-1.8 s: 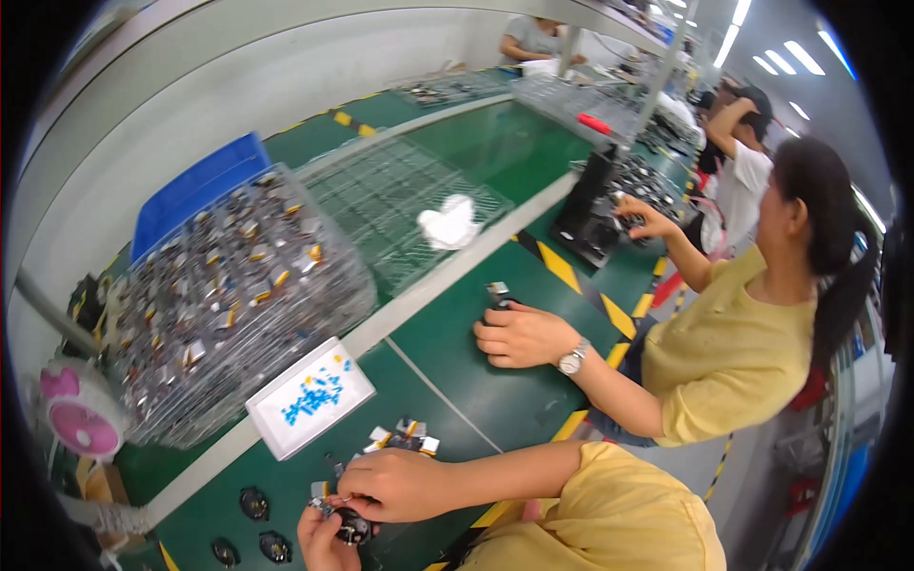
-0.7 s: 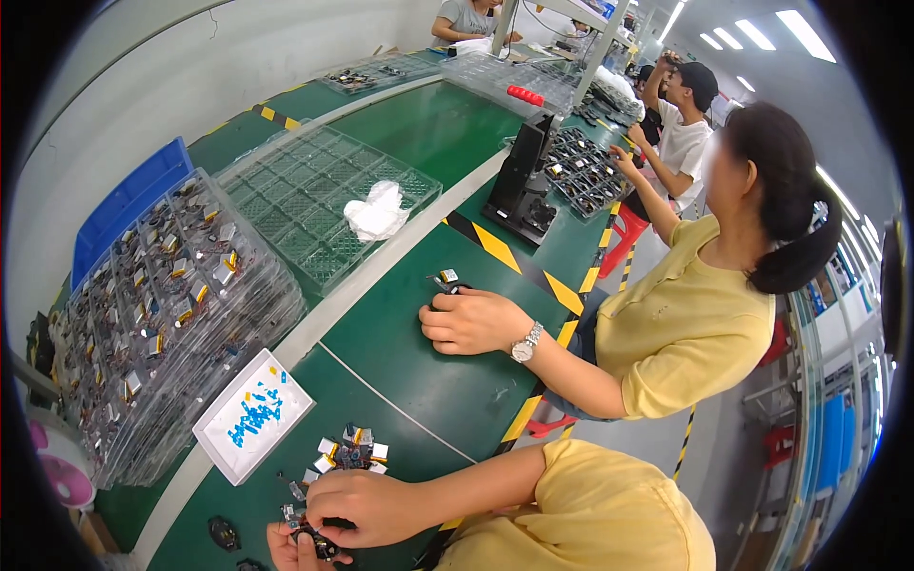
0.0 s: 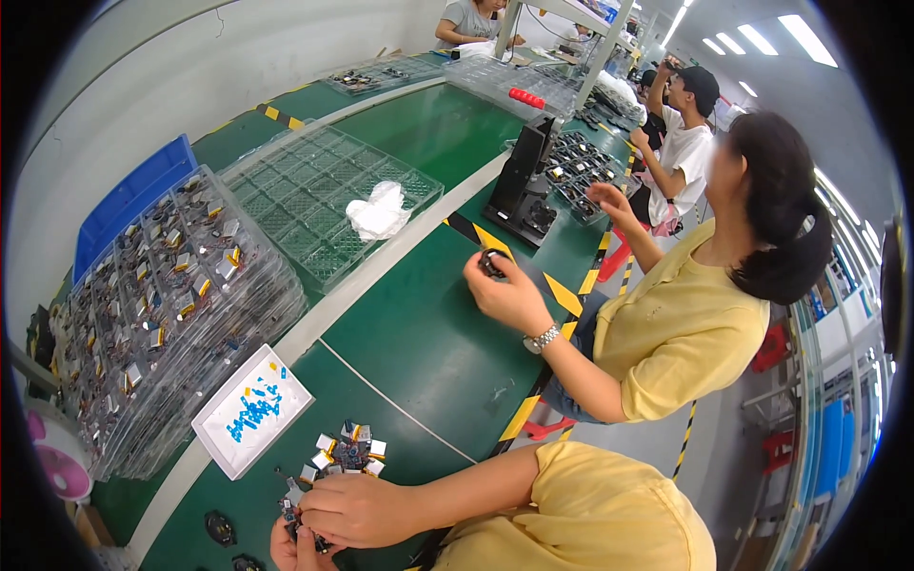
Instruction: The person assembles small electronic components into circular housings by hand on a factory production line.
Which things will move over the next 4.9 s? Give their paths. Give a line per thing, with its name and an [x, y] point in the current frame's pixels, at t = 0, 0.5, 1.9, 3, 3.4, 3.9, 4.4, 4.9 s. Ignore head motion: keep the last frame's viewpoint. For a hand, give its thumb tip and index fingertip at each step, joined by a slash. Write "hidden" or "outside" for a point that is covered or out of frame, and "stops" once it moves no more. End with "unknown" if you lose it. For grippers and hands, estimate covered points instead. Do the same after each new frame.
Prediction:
black round watch housing with wired circuit board: [311, 531] [311, 534] [306, 532] [292, 533] [305, 535] [313, 544] [314, 521] [318, 519]
left hand: [302, 526]/[302, 508] [300, 525]/[301, 513] [300, 527]/[294, 511] [312, 523]/[299, 509] [325, 496]/[320, 479] [324, 500]/[325, 482] [306, 521]/[306, 507] [311, 520]/[309, 503]
right hand: [327, 532]/[317, 521] [326, 532]/[317, 524] [329, 536]/[321, 526] [333, 526]/[322, 519] [345, 499]/[338, 497] [344, 507]/[339, 506] [333, 525]/[325, 517] [331, 520]/[320, 509]

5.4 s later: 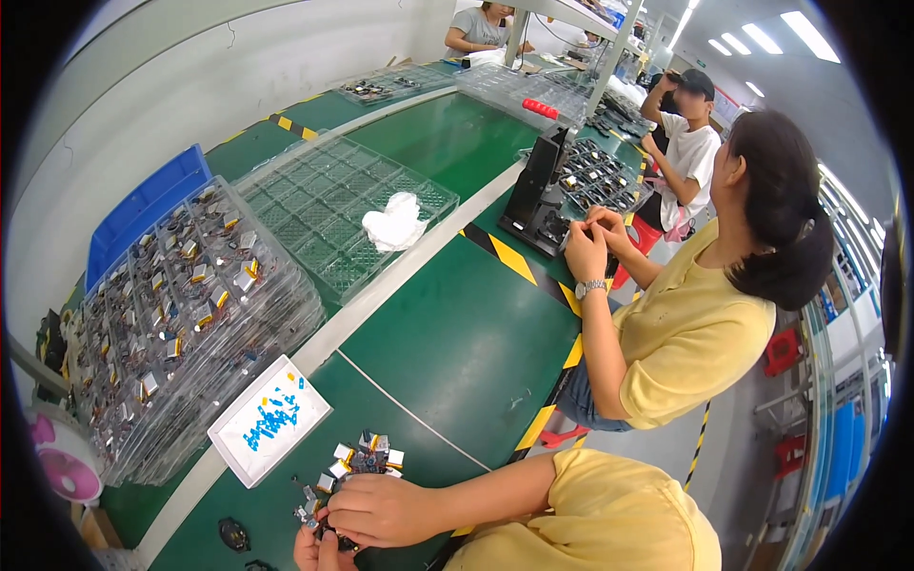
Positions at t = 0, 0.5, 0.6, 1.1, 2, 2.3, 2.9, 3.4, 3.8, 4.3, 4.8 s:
black round watch housing with wired circuit board: [334, 531] [341, 525] [339, 525] [336, 536] [319, 540] [306, 540] [477, 352] [479, 344] stops
black round watch housing: [234, 534] [234, 534] [234, 534] [234, 534] [234, 534] [234, 534] [234, 534] [234, 534] [234, 534] [258, 529] [339, 513]
small circuit board with battery and wires: hidden hidden hidden [329, 520] [329, 520] [329, 520] [329, 520] [343, 520] [387, 488] [391, 456] [397, 474]
left hand: [328, 531]/[326, 513] [339, 528]/[324, 505] [338, 528]/[323, 503] [337, 540]/[326, 509] [315, 536]/[302, 511] [303, 532]/[301, 520] [297, 522]/[285, 508] [329, 541]/[319, 542] [347, 556]/[340, 538] [257, 534]/[242, 530] [335, 515]/[317, 489]
right hand: [347, 532]/[335, 520] [357, 515]/[347, 509] [353, 510]/[342, 508] [349, 515]/[338, 514] [351, 529]/[331, 524] [363, 518]/[347, 518] [494, 343]/[495, 334] [382, 506]/[367, 497] [366, 512]/[349, 509] [374, 479]/[360, 470] [367, 502]/[360, 488]

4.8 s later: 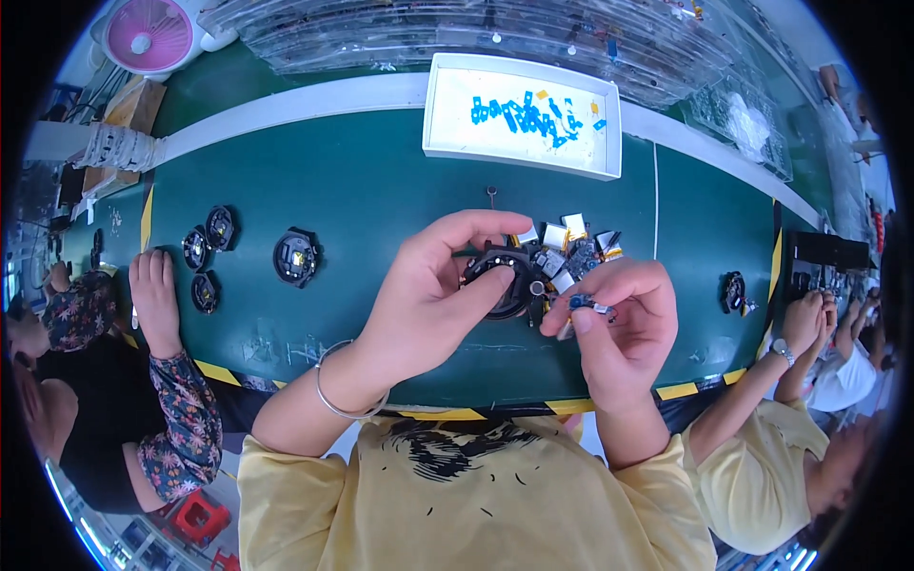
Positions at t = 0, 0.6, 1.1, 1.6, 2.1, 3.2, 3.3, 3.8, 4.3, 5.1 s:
black round watch housing: [500, 281] [504, 285] [502, 287] [499, 292] [506, 297] [519, 296] [500, 295] [440, 296] [423, 309] [448, 294]
small circuit board with battery and wires: [586, 304] [567, 304] [564, 305] [576, 306] [573, 311] [581, 328] [562, 322] [474, 296] [455, 315] [517, 309]
left hand: [504, 282]/[527, 237] [494, 277]/[518, 240] [495, 284]/[517, 253] [501, 287]/[519, 270] [498, 295]/[523, 266] [511, 309]/[530, 278] [504, 311]/[514, 283] [454, 292]/[460, 284] [438, 297]/[440, 297] [461, 291]/[472, 285]
right hand: [575, 313]/[602, 296] [553, 312]/[577, 301] [551, 310]/[567, 304] [545, 311]/[578, 295] [539, 310]/[571, 299] [542, 310]/[539, 307] [522, 325]/[509, 312] [488, 316]/[496, 289] [473, 329]/[484, 313] [499, 316]/[503, 305]

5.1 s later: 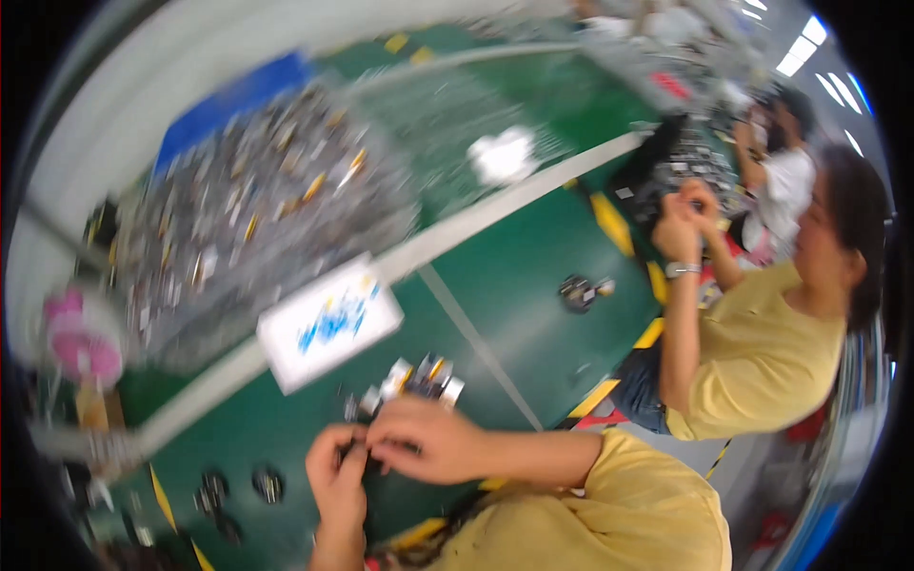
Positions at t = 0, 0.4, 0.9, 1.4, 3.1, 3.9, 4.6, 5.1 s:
black round watch housing: [358, 451] [365, 449] [368, 456] [375, 465] [350, 452] [389, 429] stops
small circuit board with battery and wires: [397, 440] [401, 431] [389, 432] hidden [315, 424] [371, 391] stops
left hand: [360, 446]/[363, 439] [368, 442]/[366, 426] [364, 448]/[371, 427] [379, 454]/[372, 437] [334, 417]/[340, 420] [379, 404]/[382, 408] stops
right hand: [383, 450]/[377, 442] [394, 442]/[381, 430] [388, 449]/[372, 431] [404, 436]/[389, 411] [361, 432]/[351, 424] [402, 397]/[398, 392] stops

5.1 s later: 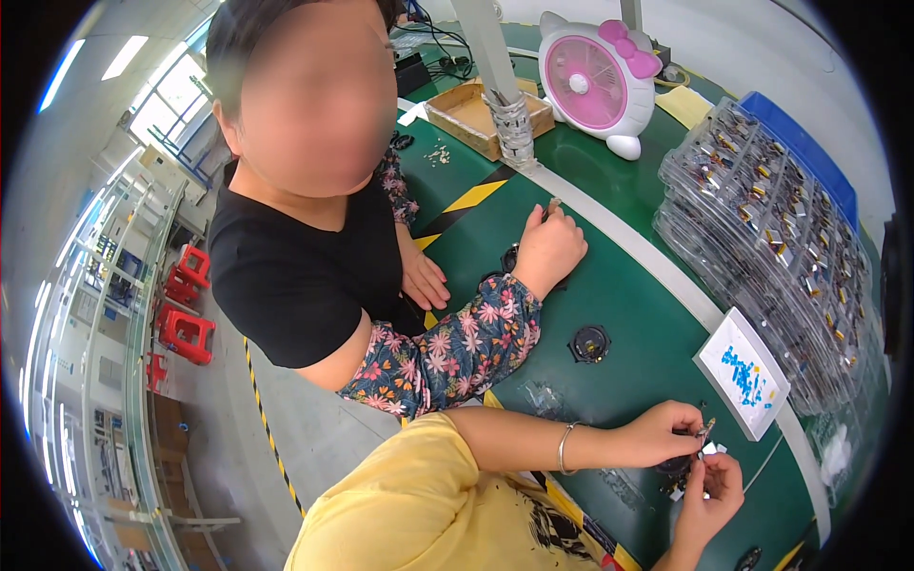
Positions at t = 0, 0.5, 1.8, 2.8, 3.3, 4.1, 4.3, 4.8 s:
black round watch housing: [674, 460] [675, 462] [683, 455] [687, 463] [688, 456] [685, 432] [680, 435] [679, 437]
small circuit board with battery and wires: [706, 433] [705, 436] [709, 443] [710, 445] [714, 444] [704, 408] [703, 416] [701, 419]
left hand: [696, 448]/[694, 447] [693, 450]/[691, 446] [688, 445]/[699, 440] [694, 452]/[707, 445] [695, 454]/[706, 447] [686, 418]/[700, 415] [690, 436]/[700, 424] [689, 444]/[697, 431]

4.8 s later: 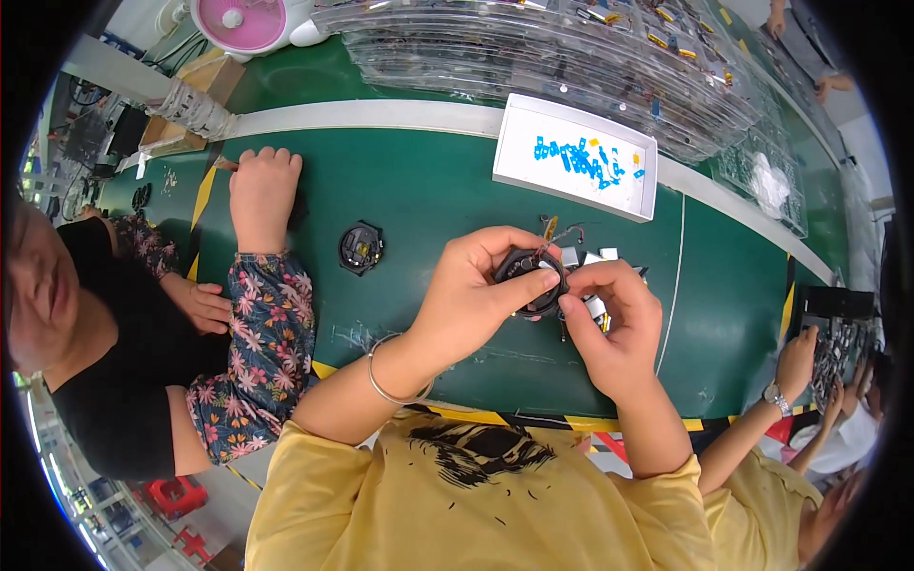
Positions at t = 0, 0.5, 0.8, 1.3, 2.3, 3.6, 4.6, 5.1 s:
black round watch housing: [530, 281] [527, 273] [536, 279] [675, 274] [725, 325] stops
small circuit board with battery and wires: [550, 240] [565, 244] [572, 251] [687, 252] [740, 312] stops
black round watch housing: [361, 247] [361, 247] [361, 247] [361, 247] [361, 247] [522, 210] [530, 249] [557, 243]
small circuit board with battery and wires: hidden hidden hidden hidden hidden [593, 247] [605, 280] [623, 282]
left hand: [551, 281]/[552, 257] [540, 267]/[551, 239] [547, 277]/[557, 259] [261, 171]/[263, 175] [393, 334]/[417, 307] [538, 213]/[552, 204] [538, 236]/[548, 225] [562, 242]/[570, 227]
right hand: [567, 302]/[573, 284] [560, 289]/[569, 277] [561, 295]/[572, 279] [694, 278]/[700, 276] [520, 252]/[535, 240] [571, 241]/[572, 234] [569, 274]/[577, 263] [611, 284]/[613, 276]

